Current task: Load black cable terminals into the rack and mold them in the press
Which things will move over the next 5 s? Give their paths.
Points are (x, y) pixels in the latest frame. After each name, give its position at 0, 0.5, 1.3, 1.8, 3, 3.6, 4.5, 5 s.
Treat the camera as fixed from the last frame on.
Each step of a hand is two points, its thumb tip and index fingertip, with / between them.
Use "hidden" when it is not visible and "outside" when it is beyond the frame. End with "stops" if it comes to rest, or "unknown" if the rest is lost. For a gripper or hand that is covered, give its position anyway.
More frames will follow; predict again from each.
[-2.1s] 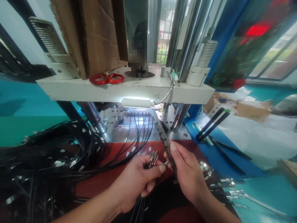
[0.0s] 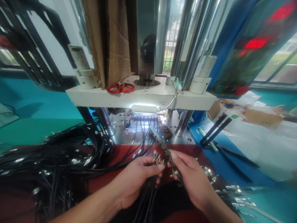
bunch of black cables with metal terminals: (151, 183) (154, 182) (154, 184) (154, 185) (153, 185) (153, 185) (152, 187) (151, 189)
left hand: (165, 165)/(166, 167) (172, 166)/(171, 165) (171, 174)/(174, 172) (172, 174)/(171, 172) (168, 166)/(168, 169) (169, 166)/(168, 172) (163, 161)/(160, 162) (164, 163)/(163, 170)

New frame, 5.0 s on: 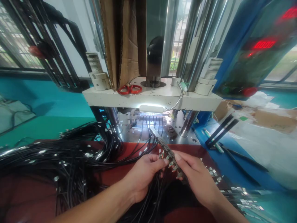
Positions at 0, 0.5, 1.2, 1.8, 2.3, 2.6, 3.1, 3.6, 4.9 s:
long metal terminal rack: (169, 154) (166, 155) (166, 155) (167, 155) (168, 156) (167, 156) (165, 157) stops
bunch of black cables with metal terminals: (157, 183) (154, 186) (154, 185) (153, 184) (150, 185) (151, 185) (151, 187) (150, 188) (146, 187)
left hand: (169, 160)/(168, 167) (169, 160)/(166, 168) (169, 163)/(166, 167) (168, 163)/(165, 167) (157, 153)/(159, 158) (160, 155)/(158, 161) (163, 160)/(157, 162) (163, 160)/(159, 163) (156, 154)/(153, 165)
right hand: (177, 155)/(167, 148) (175, 157)/(164, 150) (174, 157)/(164, 150) (173, 157)/(164, 151) (174, 157)/(165, 151) (174, 157)/(165, 152) (173, 160)/(163, 155) stops

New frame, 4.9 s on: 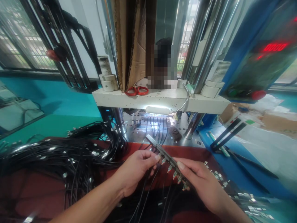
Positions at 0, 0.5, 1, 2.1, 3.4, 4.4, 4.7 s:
left hand: (162, 155)/(159, 166) (163, 157)/(159, 165) (158, 155)/(158, 164) (152, 160)/(150, 165) (153, 158)/(151, 163) (158, 153)/(154, 161) (158, 154)/(155, 162)

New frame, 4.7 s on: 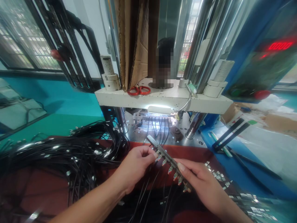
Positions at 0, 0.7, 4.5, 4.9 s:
long metal terminal rack: (169, 159) (168, 159) (181, 179) (181, 179)
bunch of black cables with metal terminals: (152, 189) (152, 190) (169, 190) (169, 190)
bunch of black cables with metal terminals: (155, 133) (155, 133) hidden (88, 135)
translucent plastic molding runner: hidden hidden (162, 138) (166, 146)
right hand: (179, 164)/(168, 157) (179, 167)/(168, 158) (177, 135)/(179, 142) (185, 151)/(186, 153)

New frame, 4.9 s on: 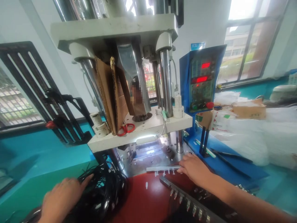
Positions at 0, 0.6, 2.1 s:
left hand: (87, 177)/(79, 189) (156, 171)/(155, 170) unknown
right hand: (179, 168)/(182, 170) (167, 166)/(167, 171) outside

